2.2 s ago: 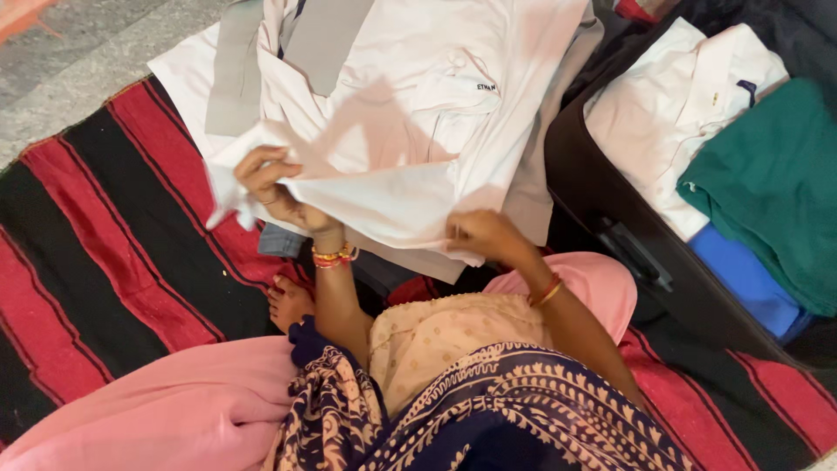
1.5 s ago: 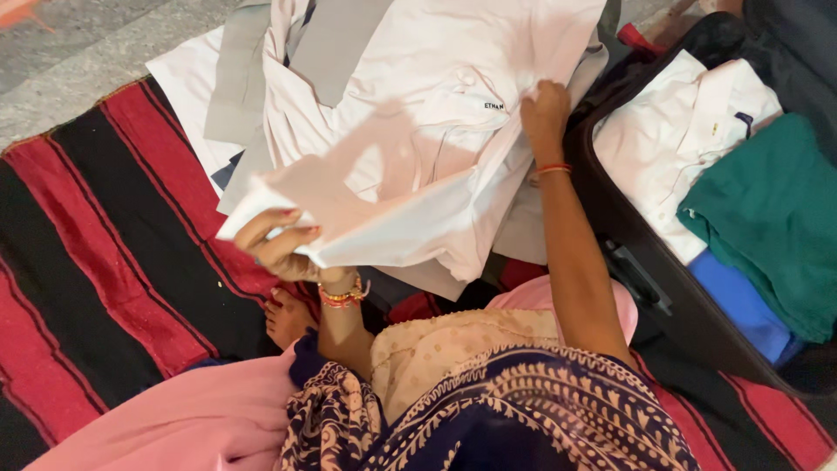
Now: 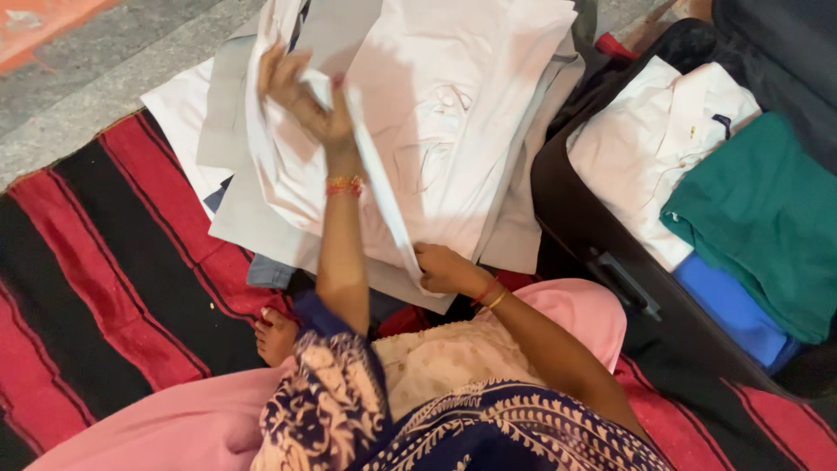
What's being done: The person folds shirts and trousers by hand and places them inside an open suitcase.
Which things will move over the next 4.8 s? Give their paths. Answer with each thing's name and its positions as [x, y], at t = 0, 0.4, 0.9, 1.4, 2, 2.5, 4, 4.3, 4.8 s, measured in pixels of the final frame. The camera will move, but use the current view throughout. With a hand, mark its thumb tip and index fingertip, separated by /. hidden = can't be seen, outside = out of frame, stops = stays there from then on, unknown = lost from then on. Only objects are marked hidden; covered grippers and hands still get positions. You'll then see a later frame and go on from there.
white long-sleeved shirt: [432, 137] [412, 137] [420, 140] [425, 139] [417, 113] [413, 119] [420, 129] [414, 132] [452, 126]
left hand: [342, 76]/[311, 56] [471, 92]/[467, 63] [405, 160]/[395, 149] [431, 131]/[419, 110] [501, 50]/[525, 25] [520, 37]/outside [270, 163]/[256, 163] [250, 143]/[237, 135] [420, 236]/[429, 218]
right hand: [425, 278]/[418, 266] [423, 287]/[432, 274] [435, 294]/[443, 285] [454, 215]/[458, 221] [474, 186]/[481, 146] [483, 187]/[484, 153] [398, 243]/[385, 218] [401, 246]/[385, 222] [410, 250]/[393, 230]

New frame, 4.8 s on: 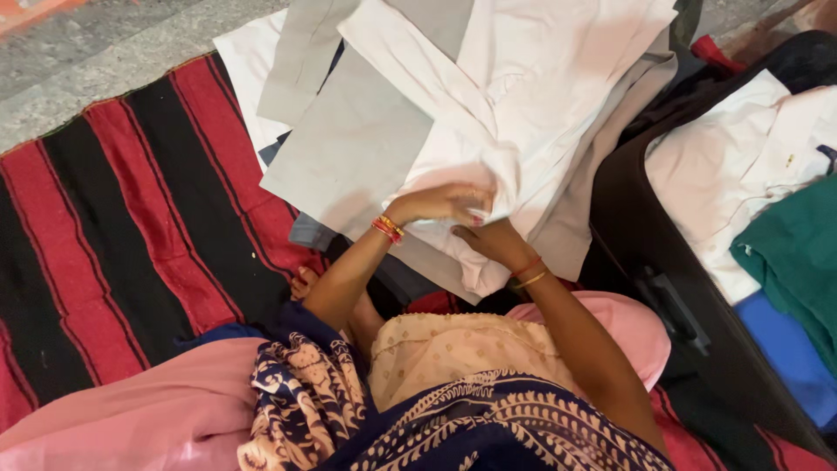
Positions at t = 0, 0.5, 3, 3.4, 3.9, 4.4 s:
white long-sleeved shirt: [523, 111] [523, 115] [545, 115] [548, 119] [551, 111] [529, 115]
left hand: [468, 220]/[480, 203] [434, 144]/[435, 135] [571, 24]/outside [579, 24]/outside [589, 15]/outside [429, 155]/[422, 147]
right hand: [456, 232]/[442, 209] [492, 217]/[480, 212] [513, 219]/[498, 217] [507, 226]/[496, 221] [508, 216]/[498, 211] [505, 218]/[506, 210]

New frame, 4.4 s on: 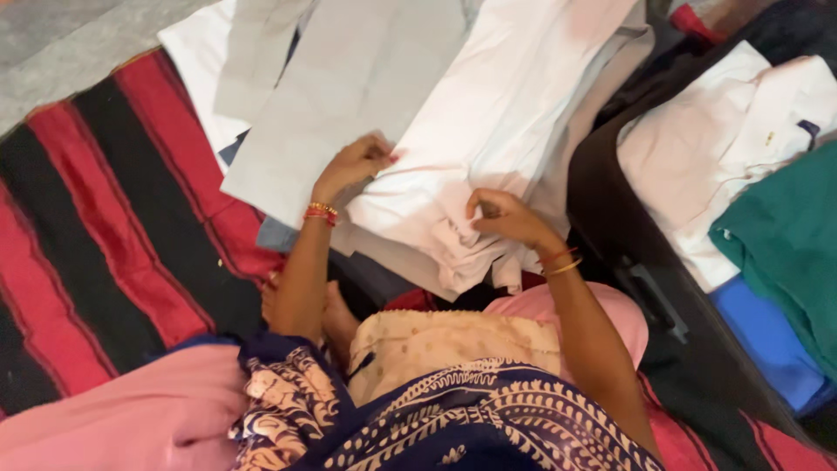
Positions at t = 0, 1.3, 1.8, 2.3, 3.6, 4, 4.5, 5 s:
white long-sleeved shirt: [497, 118] [483, 128] [476, 126] [479, 137] [505, 110] [499, 102] stops
left hand: [396, 160]/[388, 152] [456, 232]/[462, 182] [451, 257]/[463, 180] [393, 210]/[407, 188] [413, 234]/[393, 224] [404, 200]/[405, 183] [401, 200]/[393, 196] [401, 189]/[395, 189]
right hand: [474, 227]/[474, 219] [521, 239]/[515, 220] [594, 248]/[608, 240] [688, 104]/[666, 88] [570, 10]/outside outside outside outside

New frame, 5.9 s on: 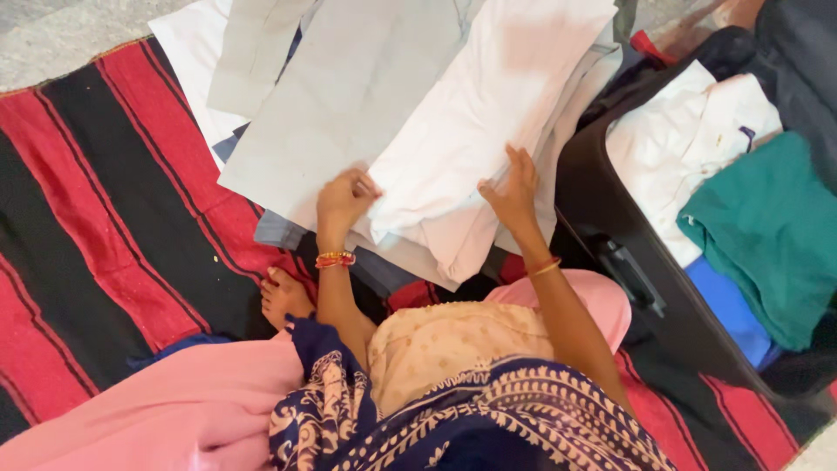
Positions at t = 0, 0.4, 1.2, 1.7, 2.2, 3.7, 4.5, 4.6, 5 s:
white long-sleeved shirt: [484, 124] [487, 135] [464, 153] [452, 138] [448, 131] [418, 167] [425, 180] stops
left hand: [382, 194]/[368, 187] [384, 188]/[361, 178] [343, 189]/[322, 173] [479, 179]/[473, 137] [475, 163]/[468, 122] [476, 169]/[466, 139] [426, 165]/[412, 143] [439, 178]/[429, 160] [486, 137]/[488, 129]
right hand: [481, 186]/[509, 148] [472, 223]/[474, 215] [450, 249]/[469, 269] [519, 54]/[529, 37] [518, 29]/outside [467, 125]/[467, 108] [495, 153]/[494, 143] [525, 144]/[530, 130] [543, 138]/[552, 135]

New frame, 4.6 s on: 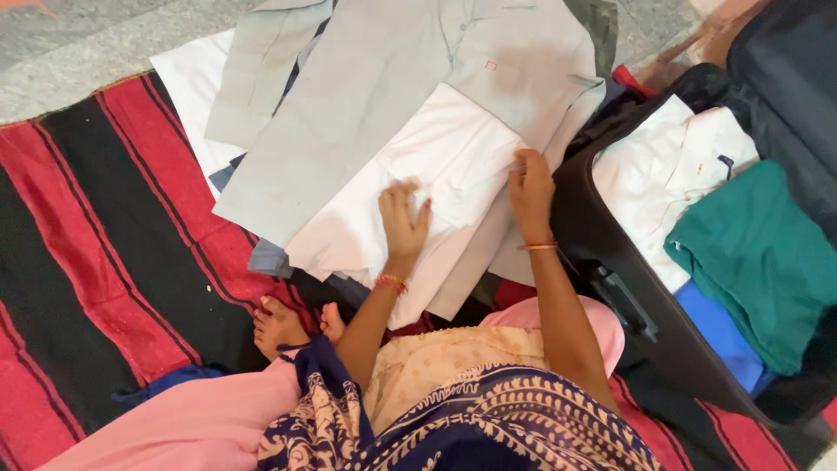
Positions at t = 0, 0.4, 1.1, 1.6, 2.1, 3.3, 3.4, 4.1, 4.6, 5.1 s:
white long-sleeved shirt: [416, 207] [418, 209] [420, 204] [420, 206] [419, 209] [392, 219] [383, 226] [381, 258] [423, 220] [464, 203]
left hand: [428, 202]/[419, 185] [473, 163]/[475, 155] [423, 84]/[420, 88] [430, 103]/[431, 76] [436, 121]/[430, 85] [363, 154]/[385, 178] [338, 153]/[360, 174] [374, 215]/[368, 178] [387, 200]/[388, 175] [387, 232]/[408, 223]
right hand: [510, 169]/[514, 156] [528, 163]/[536, 160] [531, 159]/[537, 167] [520, 163]/[530, 141] [513, 163]/[537, 133] [425, 197]/[422, 170] [398, 254]/[382, 224] [425, 248]/[431, 213] [464, 244]/[461, 221] [485, 271]/[477, 253]

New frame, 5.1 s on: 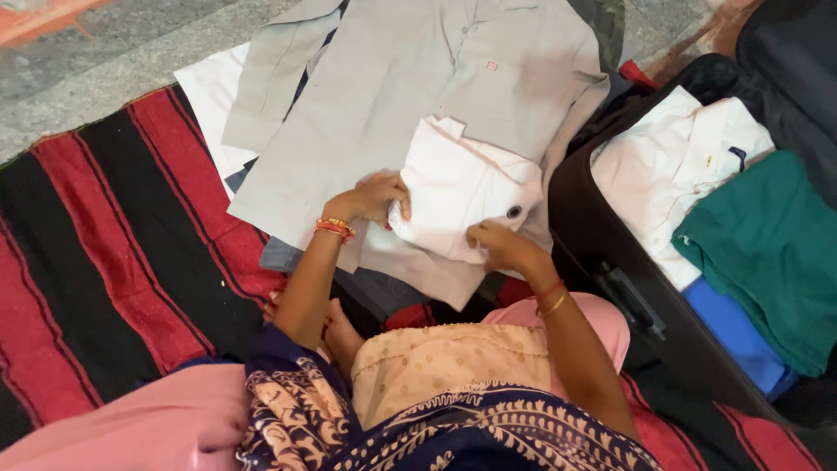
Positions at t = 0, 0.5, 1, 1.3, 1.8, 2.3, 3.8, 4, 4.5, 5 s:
white long-sleeved shirt: [460, 190] [463, 189] [454, 195] [446, 207] [443, 228] [521, 207] [761, 281] [768, 285] [762, 283] [741, 275]
left hand: [387, 220]/[407, 210] [454, 201]/[454, 164] [434, 185]/[413, 152] [418, 177]/[396, 154] [428, 191]/[429, 174] [488, 185]/[499, 161] [686, 281]/[732, 229] [683, 283]/[723, 231] [687, 276]/[749, 230] [665, 266]/[722, 242]
right hand: [483, 256]/[474, 238] [470, 214]/[477, 173] [477, 195]/[504, 148] [472, 207]/[487, 169] [480, 246]/[478, 207] [566, 266]/[578, 237] [766, 351]/[810, 311] [772, 365]/[818, 327] [735, 338]/[801, 273] [700, 333]/[763, 279]

